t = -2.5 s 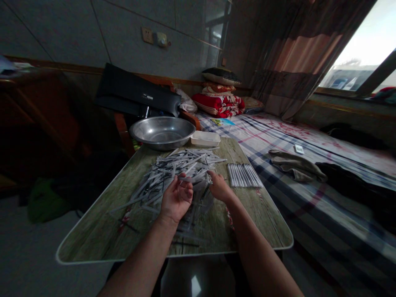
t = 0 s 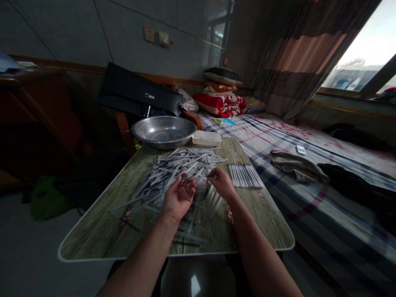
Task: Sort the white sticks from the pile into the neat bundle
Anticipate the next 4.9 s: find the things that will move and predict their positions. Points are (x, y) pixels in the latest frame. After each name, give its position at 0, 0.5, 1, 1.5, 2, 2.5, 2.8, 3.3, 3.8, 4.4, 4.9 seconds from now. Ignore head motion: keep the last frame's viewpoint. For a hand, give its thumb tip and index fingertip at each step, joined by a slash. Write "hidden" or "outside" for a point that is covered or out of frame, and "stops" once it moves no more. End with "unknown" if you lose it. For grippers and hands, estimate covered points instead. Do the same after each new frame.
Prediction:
left hand: (182, 178)/(185, 175) (186, 177)/(186, 176) (186, 176)/(186, 175) (188, 176)/(187, 176) (192, 178)/(190, 177) (192, 178)/(191, 178) (191, 178)/(190, 178) (191, 178)/(189, 177) (191, 178)/(190, 178) (186, 177)/(186, 173) (188, 177)/(188, 173)
right hand: (208, 179)/(209, 177) (207, 179)/(208, 175) (208, 178)/(209, 174) (206, 179)/(207, 175) (212, 172)/(210, 184) (210, 173)/(210, 187) (206, 179)/(209, 181) (206, 180)/(208, 179) (209, 176)/(210, 187) (220, 183)/(216, 184) (214, 181)/(209, 174)

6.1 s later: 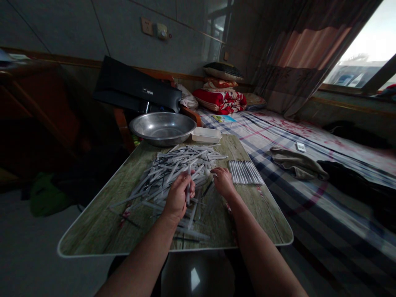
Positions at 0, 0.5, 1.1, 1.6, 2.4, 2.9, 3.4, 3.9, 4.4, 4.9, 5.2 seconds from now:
white pen barrel: (189, 185) (200, 186) (206, 185) (205, 184) (204, 183) (222, 178) (255, 171) stops
left hand: (193, 175)/(194, 172) (207, 184)/(210, 184) (209, 186)/(212, 187) (208, 187)/(213, 187) (206, 186)/(211, 188) (204, 187)/(208, 180) (202, 185)/(206, 180) stops
right hand: (215, 177)/(210, 173) (216, 172)/(216, 170) (213, 171)/(210, 174) (211, 174)/(210, 176) (210, 175)/(207, 179) (230, 181)/(228, 182) (256, 175)/(256, 177) (255, 178)/(255, 180) (255, 177)/(255, 179) (251, 177)/(253, 179) (250, 176)/(253, 178)

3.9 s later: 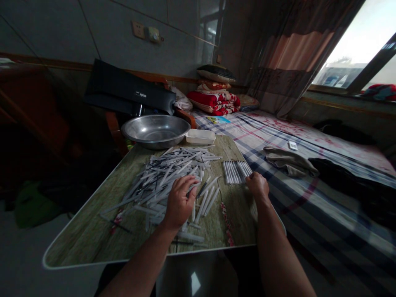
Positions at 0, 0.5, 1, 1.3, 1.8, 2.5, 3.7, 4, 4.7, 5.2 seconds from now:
white pen barrel: hidden hidden hidden hidden hidden hidden (189, 182) (198, 183) (179, 179) (180, 179)
left hand: (195, 187)/(199, 184) (195, 187)/(199, 183) (195, 187)/(200, 184) (195, 187)/(199, 184) (187, 184)/(191, 181) (185, 184)/(190, 179) (190, 185)/(193, 179) (199, 189)/(199, 181) (186, 181)/(187, 178) (187, 181)/(187, 178)
right hand: (248, 178)/(249, 179) (249, 177)/(249, 179) (245, 177)/(247, 179) (244, 175)/(246, 178) (226, 177)/(226, 178) (208, 184)/(204, 184) (208, 181)/(205, 180) (200, 186)/(199, 181) (209, 186)/(204, 184) (210, 184)/(207, 186)

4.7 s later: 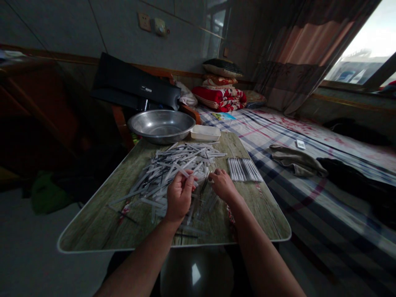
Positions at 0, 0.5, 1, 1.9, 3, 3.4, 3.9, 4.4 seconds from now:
white pen barrel: (185, 174) (186, 174) (181, 173) (181, 172) (184, 174) (184, 174) (195, 177) (195, 177)
thin black pen refill: (207, 186) (209, 187) (209, 187) (208, 176) (205, 176) (204, 172) hidden hidden
left hand: (192, 176)/(193, 173) (193, 176)/(193, 173) (191, 175)/(192, 173) (183, 170)/(185, 170) (189, 172)/(190, 173) (186, 172)/(187, 171) (191, 175)/(192, 174) (192, 174)/(191, 174)
right hand: (214, 182)/(209, 180) (215, 181)/(211, 182) (216, 182)/(213, 183) (218, 180)/(216, 180) (225, 179)/(221, 175) (222, 173)/(217, 174) (203, 178)/(204, 177) (203, 180)/(203, 177)

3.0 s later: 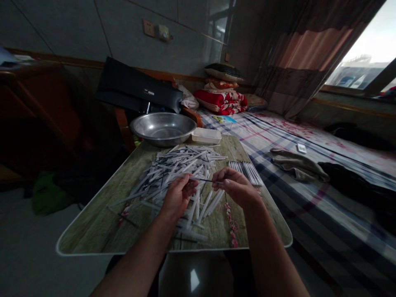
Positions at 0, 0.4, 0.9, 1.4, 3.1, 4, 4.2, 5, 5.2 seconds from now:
white pen barrel: (184, 177) (184, 177) (195, 180) (196, 180) (194, 179) (192, 180) (193, 180) (190, 175) (190, 176)
right hand: (226, 182)/(221, 179) (222, 177)/(217, 178) (203, 181)/(204, 180) (203, 183)/(204, 181) (198, 165)/(198, 163) (203, 180)/(202, 175) (202, 179)/(202, 175) (203, 178)/(204, 175) (204, 178)/(204, 178)

